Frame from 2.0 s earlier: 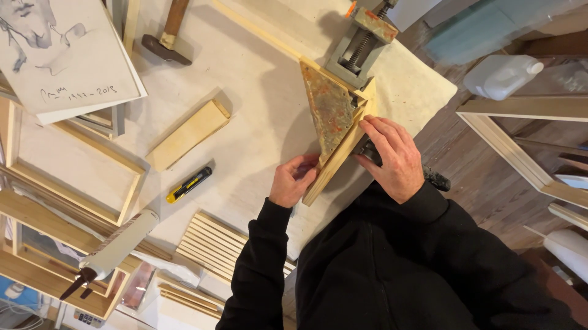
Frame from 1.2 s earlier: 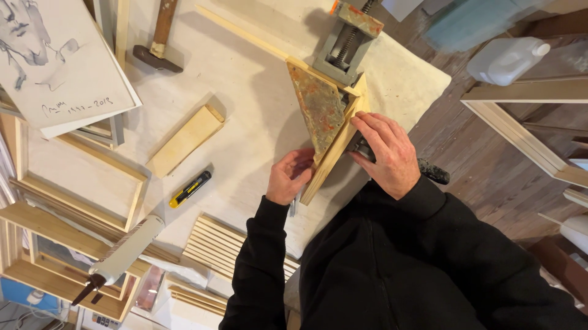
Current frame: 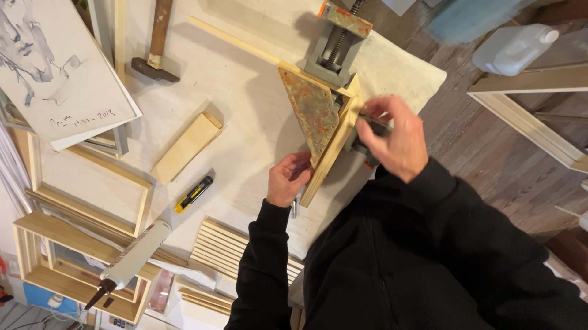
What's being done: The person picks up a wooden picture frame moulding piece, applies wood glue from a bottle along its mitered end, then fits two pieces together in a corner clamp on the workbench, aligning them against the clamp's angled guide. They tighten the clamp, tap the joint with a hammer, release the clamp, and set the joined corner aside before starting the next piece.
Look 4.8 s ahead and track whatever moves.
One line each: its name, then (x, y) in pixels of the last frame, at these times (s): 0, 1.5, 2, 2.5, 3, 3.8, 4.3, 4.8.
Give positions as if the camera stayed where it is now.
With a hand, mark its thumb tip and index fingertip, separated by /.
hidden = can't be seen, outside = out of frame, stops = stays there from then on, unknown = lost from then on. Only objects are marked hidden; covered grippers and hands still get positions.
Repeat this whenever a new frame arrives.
short wooden moulding piece: (329, 154) (324, 153) (334, 142) (326, 153) (321, 157) (319, 161) (321, 165) (317, 166)
rusty triangular plate: (311, 106) (311, 106) (308, 101) (297, 100) (292, 104) (300, 107) (295, 114) (285, 115)
left hand: (310, 171)/(309, 155) (306, 170)/(305, 156) (333, 148)/(340, 127) (336, 142)/(338, 110) (333, 144)/(333, 111) (337, 149)/(336, 118) (332, 155)/(333, 122) (324, 158)/(326, 126)
right hand: (358, 127)/(365, 107) (348, 93)/(357, 84) (354, 89)/(365, 81) (347, 100)/(357, 86) (372, 104)/(375, 103) (346, 103)/(350, 99) (370, 135)/(372, 124) (366, 143)/(372, 130)

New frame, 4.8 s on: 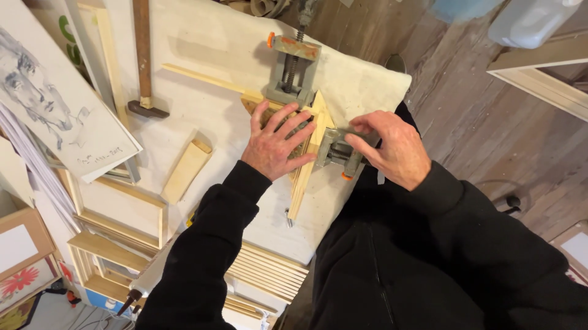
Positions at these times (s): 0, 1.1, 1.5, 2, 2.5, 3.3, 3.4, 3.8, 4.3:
short wooden moulding piece: (308, 165) (310, 170) (308, 173) (316, 171) (314, 172) (313, 169) (314, 169) (311, 179) (312, 180)
rusty triangular plate: (274, 117) (277, 120) (285, 129) (285, 129) (285, 129) (285, 129) (285, 129) (281, 123) (277, 126)
left hand: (315, 156)/(312, 124) (317, 156)/(308, 124) (315, 156)/(301, 122) (297, 193)/(299, 183) (297, 191)/(300, 182) (293, 191)/(295, 177) (295, 190)/(295, 177) (312, 153)/(312, 125) (318, 161)/(319, 126)
right hand: (349, 139)/(355, 124) (315, 154)/(313, 128) (315, 153)/(315, 125) (318, 155)/(317, 128) (317, 157)/(317, 129) (320, 159)/(322, 132) (320, 159)/(323, 134) stops

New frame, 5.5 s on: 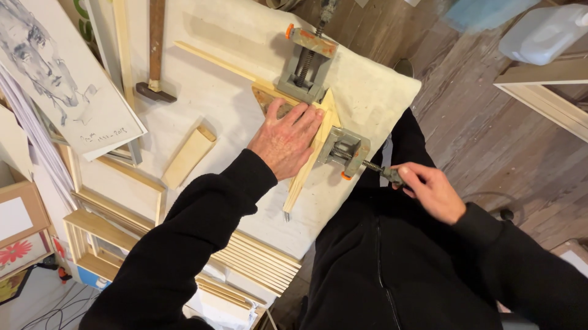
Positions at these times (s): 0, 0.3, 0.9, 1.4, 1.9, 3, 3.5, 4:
short wooden moulding piece: (309, 163) (308, 164) (310, 160) (314, 163) (300, 143) stops
rusty triangular plate: (276, 110) (276, 109) (277, 108) (286, 107) (282, 96) stops
small metal strip of nails: (287, 216) (287, 216) (287, 216) (287, 216) (287, 216) (302, 252) (304, 255) hidden
black clamp screw handle: (397, 177) (401, 180) (393, 173) (399, 174) (365, 167) hidden hidden hidden
left hand: (309, 149)/(317, 109) (309, 149)/(317, 110) (309, 148)/(317, 110) (315, 144)/(318, 107) (291, 202)/(268, 202) (310, 245)/(315, 239) (310, 251)/(314, 248) (313, 254)/(315, 249)
right hand: (401, 172)/(392, 168) (403, 168)/(394, 186) (382, 180)/(396, 174) (387, 184)/(402, 177) (374, 153)/(370, 136) (311, 250)/(295, 248) (318, 249)/(307, 248) (326, 236)/(326, 237)

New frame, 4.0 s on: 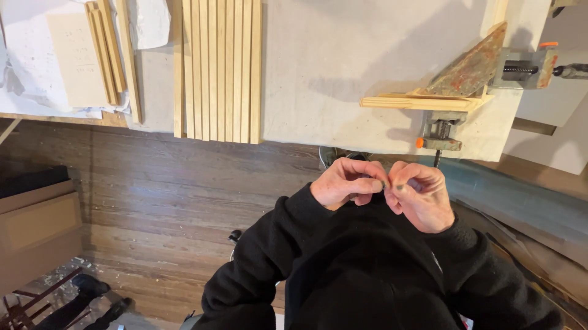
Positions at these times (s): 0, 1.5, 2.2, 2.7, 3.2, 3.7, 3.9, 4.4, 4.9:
wooden-handled hammer: hidden hidden hidden hidden hidden outside outside (585, 144) (563, 137)
left hand: (376, 186)/(384, 185) (524, 156)/(541, 140) (538, 134)/(538, 127) (505, 109)/(510, 102) (494, 105)/(499, 100) (490, 108)/(495, 103) (488, 108)/(493, 103) stops
right hand: (401, 186)/(399, 187) (529, 150)/(515, 148) (544, 128)/(539, 124) outside unknown

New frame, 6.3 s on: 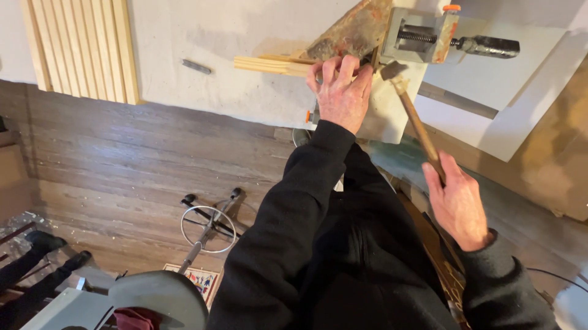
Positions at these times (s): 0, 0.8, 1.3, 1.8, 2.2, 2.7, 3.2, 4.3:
wooden-handled hammer: (414, 119) (408, 119) (438, 133) (418, 133) (416, 110) (423, 112) (402, 108) hidden
left hand: (368, 77)/(368, 71) (367, 79)/(369, 71) (361, 85)/(346, 24) (360, 83)/(354, 17) (356, 81)/(349, 16) (357, 81)/(349, 14) (357, 81)/(351, 14) (353, 104)/(355, 73)
right hand: (428, 168)/(435, 150) (421, 169)/(431, 162) (439, 196)/(446, 175) (417, 186)/(425, 185) (411, 163)/(423, 166) (415, 163)/(423, 162) (410, 159)/(421, 162) outside

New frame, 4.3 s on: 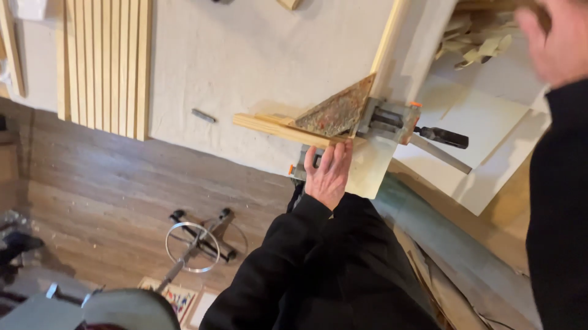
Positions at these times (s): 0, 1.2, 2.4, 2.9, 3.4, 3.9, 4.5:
short wooden moulding piece: (289, 132) (289, 136) (289, 136) (289, 136) (277, 132) (289, 133) (288, 142)
rusty triangular plate: (342, 110) (342, 110) (342, 110) (342, 110) (342, 110) (329, 95) (299, 85)
black clamp screw handle: hidden (302, 205) (301, 213) (307, 216) stops
black clamp screw handle: (445, 138) (434, 142) (445, 146) (441, 139) stops
left hand: (343, 164)/(347, 138) (309, 200)/(303, 209) (294, 211)/(308, 218) (305, 198)/(286, 190) (339, 146)/(318, 108) (324, 126)/(296, 86) (310, 149)/(315, 125)
right hand: (528, 29)/(535, 26) (417, 142)/(441, 140) (458, 138)/(452, 140) (451, 144)/(476, 125) (453, 124)/(466, 117) (376, 71)/(389, 66) (375, 61)/(377, 40)

